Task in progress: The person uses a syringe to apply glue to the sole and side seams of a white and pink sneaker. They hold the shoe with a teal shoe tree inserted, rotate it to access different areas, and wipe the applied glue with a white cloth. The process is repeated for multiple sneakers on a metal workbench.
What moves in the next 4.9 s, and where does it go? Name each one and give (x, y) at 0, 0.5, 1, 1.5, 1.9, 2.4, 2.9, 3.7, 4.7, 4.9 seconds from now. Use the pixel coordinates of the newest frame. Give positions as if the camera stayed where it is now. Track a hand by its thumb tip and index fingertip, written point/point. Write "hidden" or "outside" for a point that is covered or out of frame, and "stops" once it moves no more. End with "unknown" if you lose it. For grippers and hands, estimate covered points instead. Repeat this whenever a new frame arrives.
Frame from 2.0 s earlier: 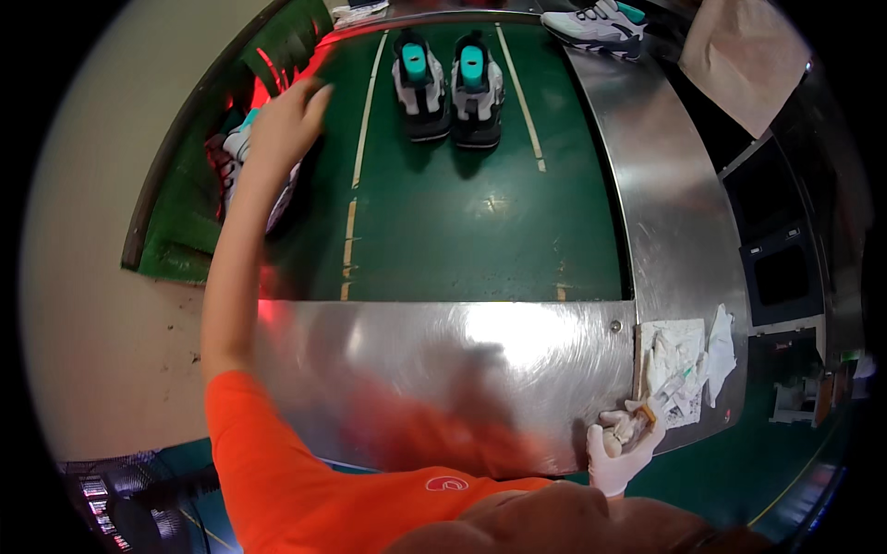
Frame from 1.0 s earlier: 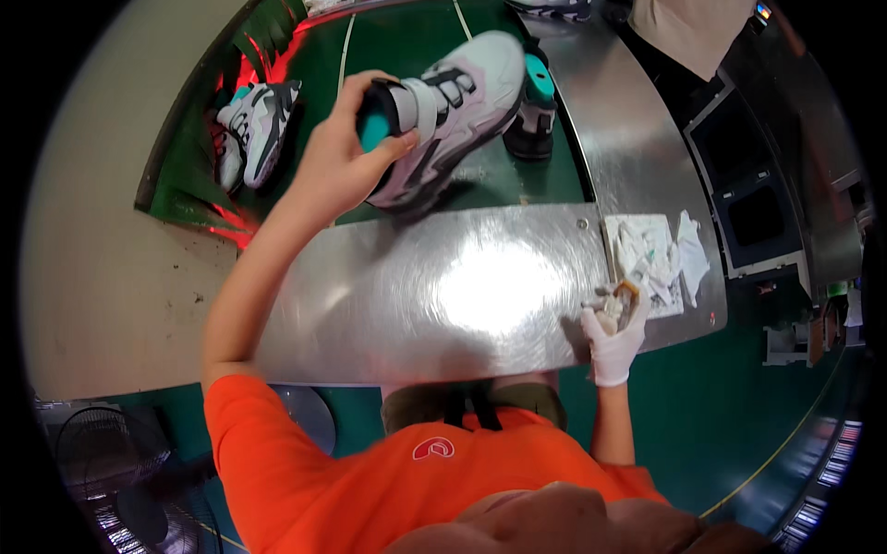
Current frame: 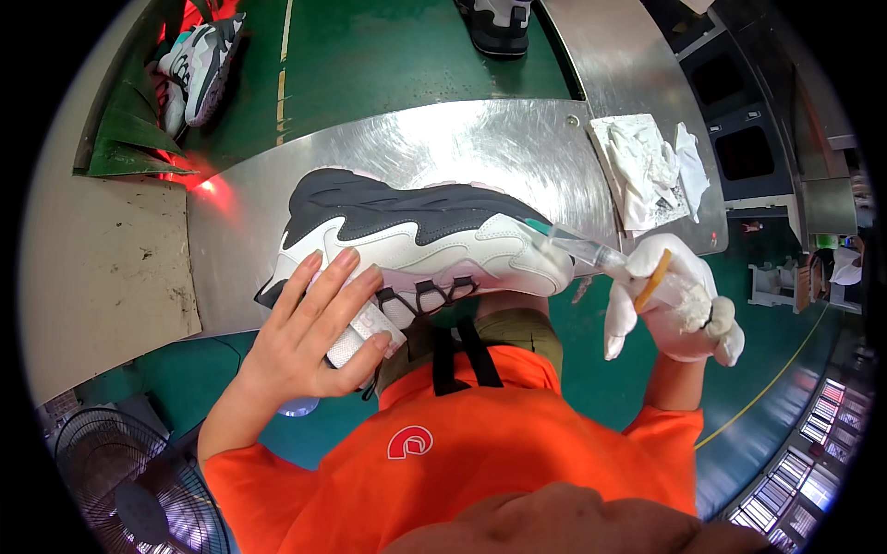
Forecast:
glue syringe with teal tip: (599, 256) (592, 255) (599, 258) (590, 269) (601, 276) (610, 288) (611, 290) (562, 231) (575, 156) (402, 86)
white and pink sneaker: (413, 249) (414, 257) (416, 262) (412, 258) (417, 255) (420, 253) (424, 252) (455, 187) (412, 182) (267, 197)
left hand: (378, 336)/(374, 333) (369, 342)/(374, 339) (382, 353)/(397, 345) (383, 358)/(399, 346) (386, 357)/(403, 345) (389, 352)/(406, 346) (390, 349)/(408, 341) (390, 253)/(392, 162) (426, 45)/(438, 7) (207, 64)/(262, 8)
right hand: (730, 363)/(622, 259) (729, 362)/(610, 263) (713, 339)/(624, 265) (678, 348)/(632, 274) (681, 366)/(631, 278) (684, 386)/(635, 306) (642, 432)/(616, 303) (545, 362)/(558, 264) (628, 394)/(608, 221) (573, 334)/(458, 107)

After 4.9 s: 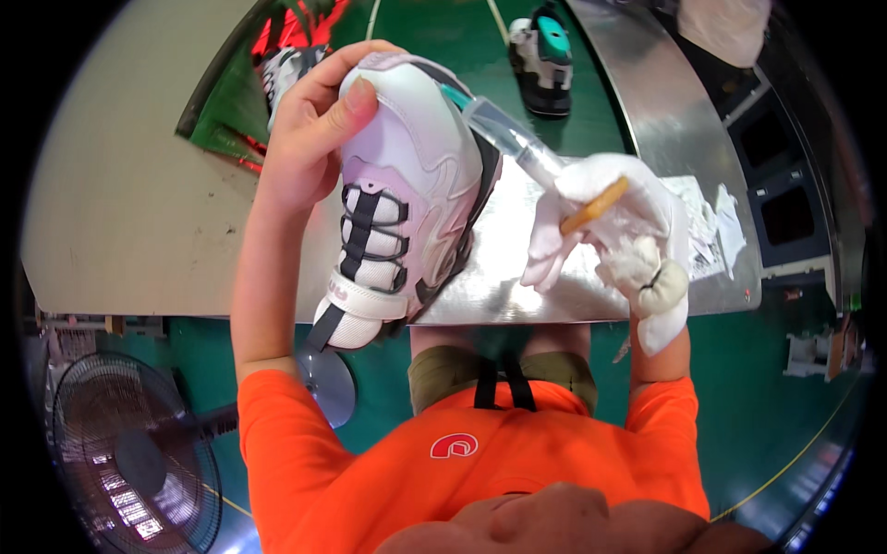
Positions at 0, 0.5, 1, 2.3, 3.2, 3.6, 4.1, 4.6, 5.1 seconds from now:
glue syringe with teal tip: (513, 141) (387, 143) (408, 168) (636, 175) (662, 232) (661, 232) (659, 222) (684, 278) (629, 286)
white and pink sneaker: (409, 197) (345, 203) (354, 214) (349, 114) (386, 66) (333, 61) (341, 71) stops
white and pink sneaker: (542, 61) (542, 61) (542, 61) (542, 61) (542, 61) (542, 61) (538, 65) (479, 271) (480, 275)
left hand: (366, 86)/(399, 52) (265, 134)/(297, 122) (273, 150)/(305, 141) (265, 111)/(281, 108) (382, 49)/(337, 19) (325, 84)/(296, 58) (531, 36)/(512, 13) (447, 329)/(457, 332) (444, 326)/(450, 320)
right hand: (615, 331)/(545, 162) (472, 176)/(417, 146) (497, 182)/(433, 169) (617, 229)/(639, 170) (614, 276)/(652, 235) (612, 278)/(648, 237) (609, 259)/(646, 226) (667, 329)/(675, 277) (729, 379)/(653, 294)

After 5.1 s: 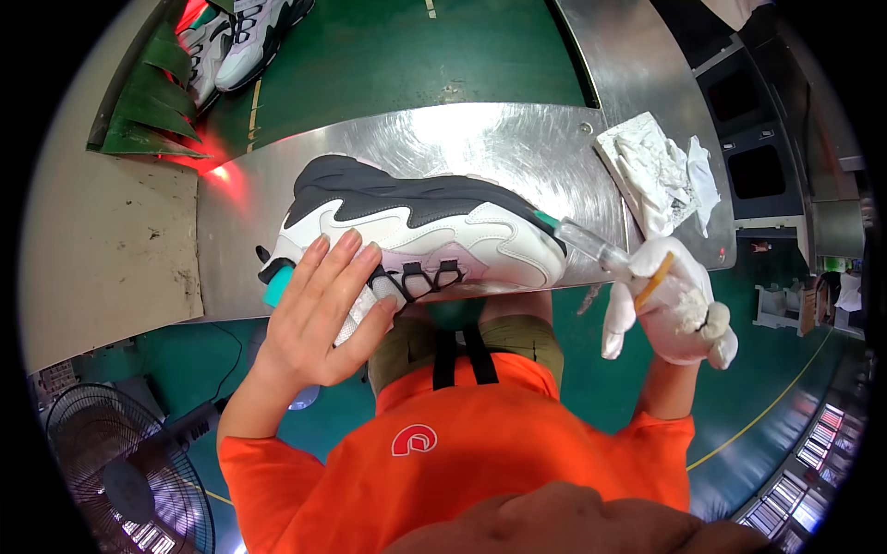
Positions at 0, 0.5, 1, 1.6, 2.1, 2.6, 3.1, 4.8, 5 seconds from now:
glue syringe with teal tip: (593, 247) (580, 237) (596, 246) (601, 264) (609, 274) (593, 272) (548, 235) (409, 104) (415, 123)
white and pink sneaker: (416, 238) (423, 240) (418, 249) (423, 247) (424, 244) (436, 231) (461, 172) (338, 170) (348, 180)
left hand: (378, 303)/(382, 298) (379, 306)/(385, 297) (415, 333)/(408, 313) (423, 337)/(409, 310) (410, 325)/(416, 312) (422, 312)/(419, 284) (391, 202)/(411, 137) (213, 93)/(255, 76) (223, 105)/(261, 91)
right hand: (715, 361)/(623, 256) (715, 338)/(607, 249) (703, 344)/(623, 260) (692, 362)/(630, 274) (696, 384)/(626, 282) (590, 434)/(602, 306) (528, 354)/(540, 276) (545, 174)/(447, 107) (549, 174)/(448, 134)

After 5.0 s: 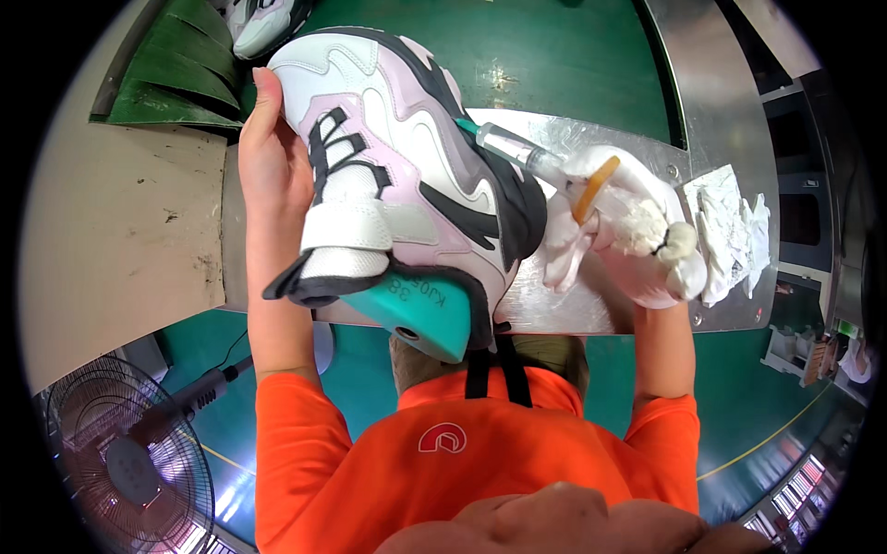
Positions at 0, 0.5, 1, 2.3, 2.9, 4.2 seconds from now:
glue syringe with teal tip: (524, 152) (546, 173) (663, 163) (727, 241) (708, 243) (640, 351)
white and pink sneaker: (409, 183) (408, 179) (426, 167) outside outside outside
white and pink sneaker: outside outside outside outside outside (470, 284)
left hand: (258, 73)/(308, 59) (267, 74)/(311, 63) (296, 36)/(328, 24) outside outside (419, 350)/(433, 364)
right hand: (675, 277)/(553, 167) (695, 279)/(572, 181) (780, 306)/(704, 172) (652, 266)/(707, 242) (635, 286)/(696, 250) (706, 470)/(653, 357)

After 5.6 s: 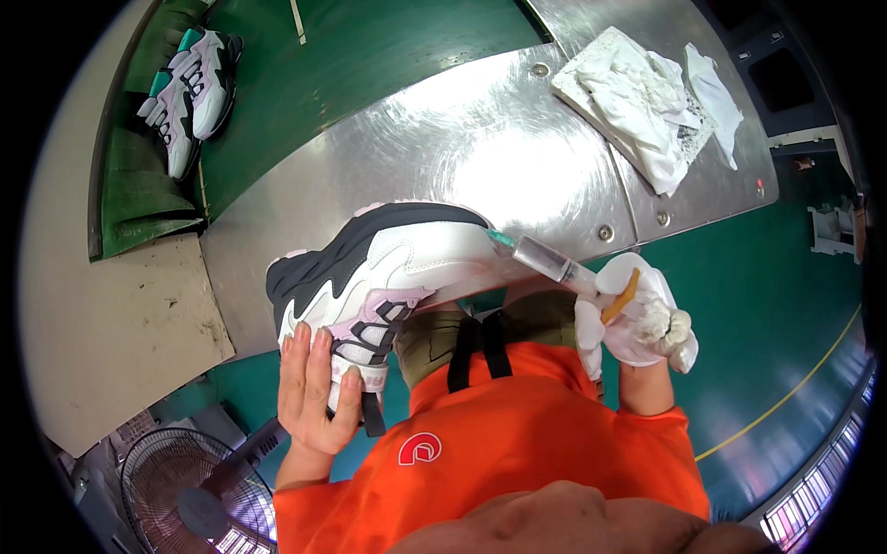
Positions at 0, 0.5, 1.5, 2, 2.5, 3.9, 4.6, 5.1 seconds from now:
glue syringe with teal tip: (554, 265) (560, 274) (517, 246) (499, 235) (504, 229) (286, 179) (348, 172) outside
white and pink sneaker: (374, 284) (372, 282) (369, 237) (366, 197) (358, 208) (297, 218) (302, 216) (299, 226)
left hand: (348, 372)/(351, 362) (354, 367)/(355, 360) (317, 327)/(301, 278) (263, 305)/(285, 194) (451, 174)/(462, 155) (185, 187)/(210, 163) (197, 178)/(223, 162) (280, 105)/(229, 42)
right hand: (689, 371)/(594, 279) (687, 398)/(586, 286) (524, 407)/(517, 300) (499, 371)/(490, 288) (521, 367)/(505, 267) (363, 229)/(329, 164) (437, 197)/(393, 154) outside

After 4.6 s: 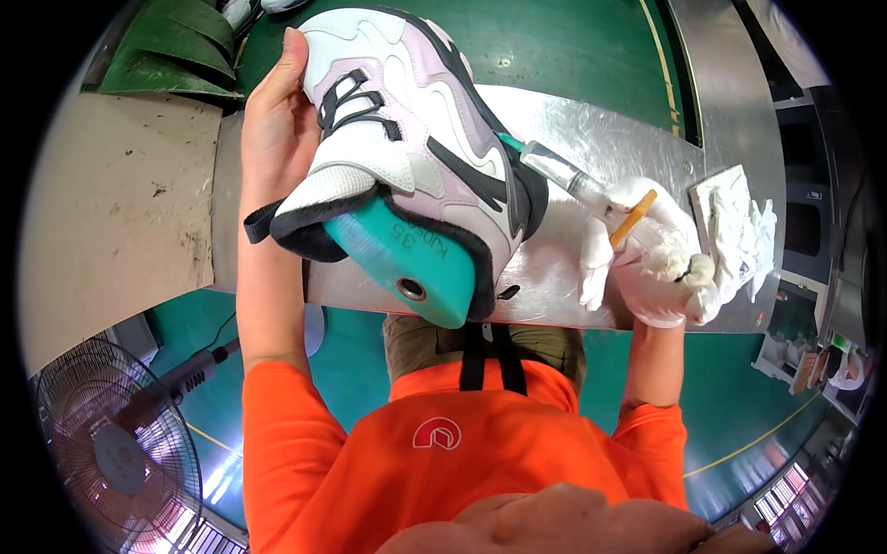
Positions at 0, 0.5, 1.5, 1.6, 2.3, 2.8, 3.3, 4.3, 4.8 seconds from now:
glue syringe with teal tip: (564, 172) hidden (853, 315) (828, 300) (794, 312) (797, 320) (796, 316) (721, 237) (716, 260)
white and pink sneaker: (409, 159) (617, 244) (668, 344) (676, 339) (670, 331) (666, 325) (666, 321) outside outside
left hand: (293, 38)/(337, 38) (724, 156)/outside (728, 378)/(795, 278) (726, 383)/(792, 284) (723, 379)/(770, 284) (724, 376)/(770, 282) (723, 374)/(771, 284) outside outside
right hand: (706, 299)/(592, 177) (839, 270)/(854, 186) (755, 375)/(834, 327) (737, 375)/(810, 325) (739, 394)/(773, 358) (741, 395)/(774, 359) (742, 396)/(772, 353) (677, 277)/(726, 253) (645, 289)/(698, 267)

